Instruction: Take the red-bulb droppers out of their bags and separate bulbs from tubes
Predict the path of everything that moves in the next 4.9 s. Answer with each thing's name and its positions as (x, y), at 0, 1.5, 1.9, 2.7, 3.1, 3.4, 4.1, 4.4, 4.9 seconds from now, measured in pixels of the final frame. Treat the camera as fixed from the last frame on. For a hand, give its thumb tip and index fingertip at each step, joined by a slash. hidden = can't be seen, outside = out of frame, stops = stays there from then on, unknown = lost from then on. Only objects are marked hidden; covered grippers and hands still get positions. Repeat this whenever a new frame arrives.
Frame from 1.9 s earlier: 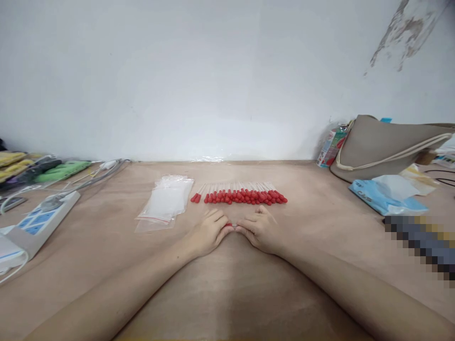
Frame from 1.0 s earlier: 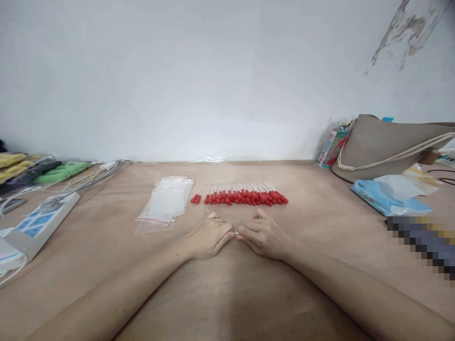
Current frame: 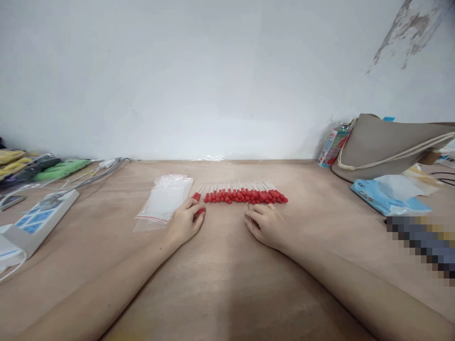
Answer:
red dropper bulb: (194, 196) (193, 194) (224, 221) (230, 229) (233, 234) (228, 237) (194, 202) (192, 203) (196, 207)
clear dropper tube: (200, 187) (199, 186) (241, 217) (239, 229) (240, 234) (238, 237) (253, 212) (251, 213) hidden
left hand: (203, 213)/(207, 211) (195, 188)/(188, 195) (221, 224)/(219, 224) (234, 234)/(234, 230) (234, 235)/(228, 240) (229, 237)/(225, 243) (200, 204)/(200, 200) (198, 199)/(200, 200) (200, 195)/(193, 199)
right hand: (249, 219)/(247, 219) (243, 233)/(244, 213) (251, 224)/(250, 206) (241, 233)/(237, 229) (243, 236)/(244, 236) (249, 238)/(242, 235) (260, 215)/(257, 218) (249, 223)/(253, 221) (245, 228)/(248, 219)

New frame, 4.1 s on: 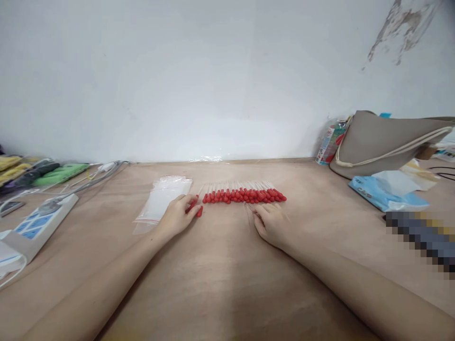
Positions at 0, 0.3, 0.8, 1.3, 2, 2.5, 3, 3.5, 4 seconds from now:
red dropper bulb: (196, 199) (196, 198) (197, 198) (208, 198) (218, 219) (226, 235) (206, 215) (191, 200) (191, 210)
clear dropper tube: (202, 188) (202, 188) (202, 189) (224, 194) (239, 228) (237, 236) (248, 205) (251, 212) (248, 216)
left hand: (200, 205)/(199, 201) (197, 200)/(199, 201) (199, 196)/(193, 200) (209, 202)/(207, 202) (230, 231)/(231, 230) (227, 234)/(226, 241) (199, 195)/(200, 201) (203, 200)/(197, 207) (200, 200)/(193, 207)
right hand: (259, 215)/(256, 217) (249, 223)/(253, 221) (245, 228)/(248, 218) (254, 213)/(261, 191) (242, 231)/(240, 230) (245, 237)/(241, 234) (258, 211)/(251, 204) (260, 215)/(253, 212) (252, 216)/(247, 212)

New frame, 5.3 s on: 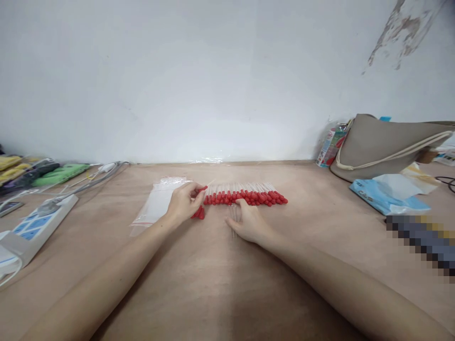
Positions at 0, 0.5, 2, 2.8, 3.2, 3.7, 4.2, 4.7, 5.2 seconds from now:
red dropper bulb: (203, 189) (230, 231) (188, 200) (187, 208) (187, 209) (187, 211) stops
clear dropper tube: (215, 183) (240, 230) (248, 210) (241, 218) (240, 221) (240, 221) hidden hidden hidden
red dropper bulb: hidden (206, 201) (206, 201) (206, 201) (208, 198) (206, 181) (221, 225) (231, 237) (229, 245)
clear dropper tube: hidden hidden hidden hidden (211, 189) (215, 170) (237, 224) (238, 237) (238, 243)
left hand: (204, 192)/(205, 190) (224, 237)/(227, 233) (189, 200)/(194, 198) (190, 199)/(186, 206) (221, 201)/(213, 199) (204, 183)/(203, 190) (218, 226)/(219, 222) (231, 239)/(226, 242) (229, 242)/(220, 255)
right hand: (229, 217)/(235, 204) (246, 237)/(242, 230) (258, 216)/(249, 208) (249, 220)/(249, 222) (247, 219)/(244, 215) (251, 217)/(249, 211) (244, 231)/(241, 219) (239, 239)/(235, 238) (245, 246)/(236, 242)

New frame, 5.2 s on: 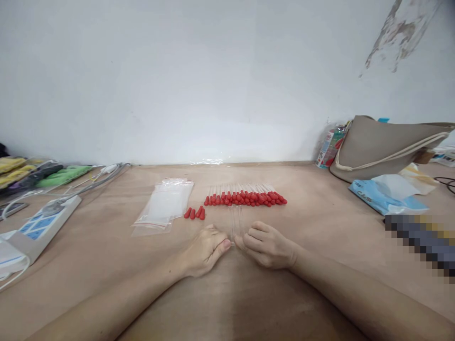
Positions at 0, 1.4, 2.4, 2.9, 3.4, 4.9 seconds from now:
red dropper bulb: (229, 244) (186, 206) (186, 208) (186, 209) (186, 209) hidden
clear dropper tube: (238, 242) (244, 219) hidden hidden hidden hidden
red dropper bulb: (207, 201) (207, 201) (205, 200) (212, 217) (225, 231) (187, 203)
clear dropper tube: hidden hidden (209, 190) (233, 210) (236, 231) (250, 215)
left hand: (229, 242)/(220, 254) (193, 204)/(188, 208) (207, 199)/(204, 196) (210, 219)/(212, 214) (223, 234)/(229, 225) (193, 205)/(193, 198)
right hand: (244, 246)/(236, 242) (249, 222)/(245, 222) (243, 228)/(242, 218) (247, 222)/(255, 197) (241, 236)/(238, 231) (255, 216)/(249, 215)

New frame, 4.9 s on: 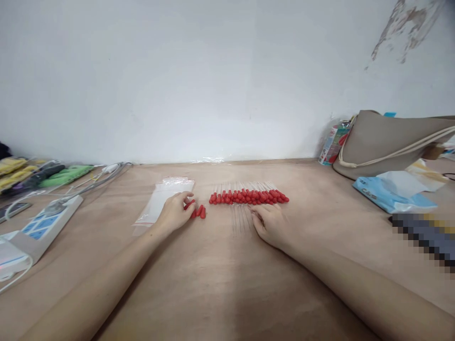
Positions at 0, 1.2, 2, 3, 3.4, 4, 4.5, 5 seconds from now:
red dropper bulb: (211, 200) (212, 186) (235, 225) (234, 234) (234, 235) (195, 196) (186, 200) hidden
clear dropper tube: hidden (219, 171) (244, 226) (241, 234) (241, 235) (248, 207) (253, 214) hidden
left hand: (194, 204)/(194, 197) (213, 192)/(209, 197) (234, 228)/(238, 217) (236, 233)/(231, 236) (233, 234)/(230, 237) (193, 193)/(197, 200) (191, 196)/(189, 198) (212, 193)/(206, 204)
right hand: (256, 215)/(251, 214) (248, 223)/(248, 206) (245, 227)/(247, 227) (251, 233)/(250, 241) (250, 235)/(248, 239) (261, 216)/(253, 210) (258, 214)/(253, 214) (246, 224)/(247, 218)

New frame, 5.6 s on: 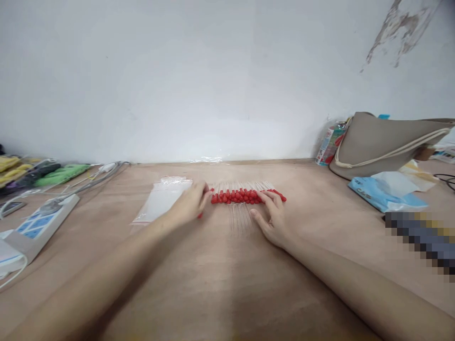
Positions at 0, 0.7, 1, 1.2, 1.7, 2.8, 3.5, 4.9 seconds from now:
red dropper bulb: (211, 192) (224, 226) (231, 227) (231, 231) (220, 230) (182, 203) hidden hidden
clear dropper tube: (219, 185) (238, 226) (238, 227) (238, 231) (239, 228) (247, 219) hidden hidden
red dropper bulb: hidden hidden hidden hidden (213, 200) (213, 200) (214, 195) (233, 228)
clear dropper tube: hidden hidden hidden hidden hidden (216, 189) (218, 186) (239, 228)
left hand: (211, 193)/(208, 196) (227, 228)/(228, 225) (234, 230)/(233, 229) (233, 233)/(230, 234) (222, 231)/(220, 236) (189, 192)/(188, 195) (214, 193)/(210, 198) (235, 230)/(230, 233)
right hand: (255, 211)/(256, 194) (242, 227)/(237, 222) (242, 228)/(240, 228) (243, 232)/(241, 231) (251, 228)/(244, 226) (245, 224)/(245, 216) (248, 217)/(248, 214) (243, 232)/(237, 230)

